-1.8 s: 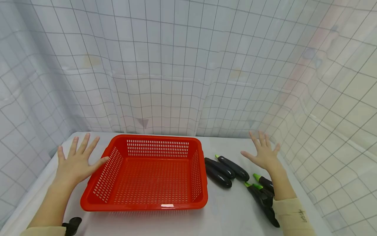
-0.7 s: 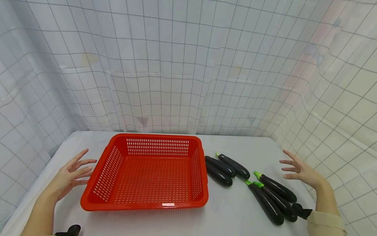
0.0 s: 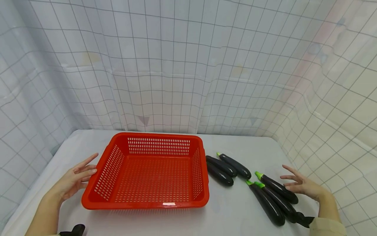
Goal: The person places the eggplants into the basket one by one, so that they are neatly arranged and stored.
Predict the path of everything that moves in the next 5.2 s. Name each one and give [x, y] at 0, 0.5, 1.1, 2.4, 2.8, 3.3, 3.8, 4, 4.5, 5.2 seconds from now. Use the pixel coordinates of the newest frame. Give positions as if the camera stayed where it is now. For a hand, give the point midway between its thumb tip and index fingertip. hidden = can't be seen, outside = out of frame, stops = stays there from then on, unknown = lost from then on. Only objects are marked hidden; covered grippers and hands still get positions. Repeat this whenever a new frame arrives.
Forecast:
dark eggplant with light green stem: [279, 188] [279, 188] [278, 188] [277, 181] [273, 173] [261, 160] [243, 152] [235, 149] [212, 146] [180, 150]
right hand: [279, 175] [276, 180] [273, 182] [272, 177] [269, 170] [258, 157] [241, 150] [233, 147] [210, 144] [178, 145]

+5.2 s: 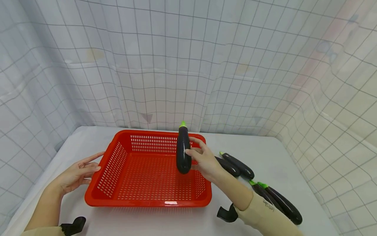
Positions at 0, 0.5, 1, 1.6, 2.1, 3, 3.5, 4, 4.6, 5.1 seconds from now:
dark eggplant with light green stem: [183, 149] [159, 153] [141, 156] [129, 158] [124, 167] [123, 174] stops
right hand: [181, 144] [157, 147] [139, 150] [127, 152] [122, 161] [122, 165] [120, 164] [120, 164] [120, 162] [125, 152]

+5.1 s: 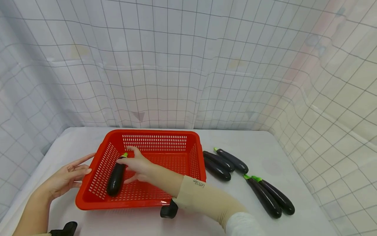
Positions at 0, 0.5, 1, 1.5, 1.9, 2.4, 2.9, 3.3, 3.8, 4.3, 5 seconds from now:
right hand: [117, 153] [129, 149] [156, 140] [179, 139] [192, 143] [212, 144] [233, 148] [254, 154] [279, 170] [282, 180] [277, 187]

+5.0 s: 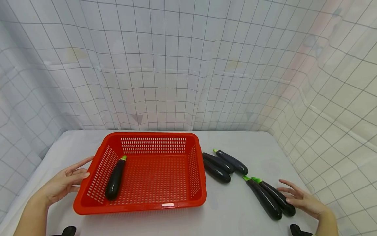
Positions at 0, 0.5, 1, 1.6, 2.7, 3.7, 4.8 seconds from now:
dark purple eggplant with bright green stem: [276, 197] [276, 197] [276, 194] [273, 182] [248, 160] [204, 147] [153, 150]
right hand: [277, 188] [273, 191] [273, 190] [271, 180] [248, 159] [205, 145] [153, 145]

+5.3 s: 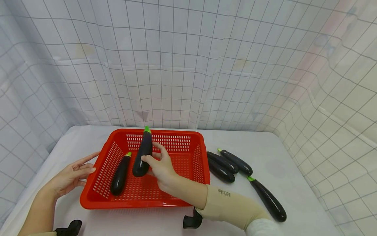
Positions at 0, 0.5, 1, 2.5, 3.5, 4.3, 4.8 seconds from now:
dark purple eggplant with bright green stem: [143, 152] [137, 157] [134, 163] [132, 173] stops
right hand: [142, 149] [135, 154] [131, 158] [128, 169] [128, 171] [131, 159] [143, 153]

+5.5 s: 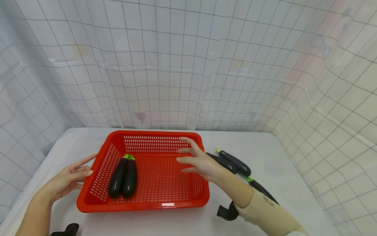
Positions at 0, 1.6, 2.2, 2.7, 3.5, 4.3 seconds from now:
right hand: [172, 148] [255, 154] [266, 175] [268, 185] [266, 194] [262, 195]

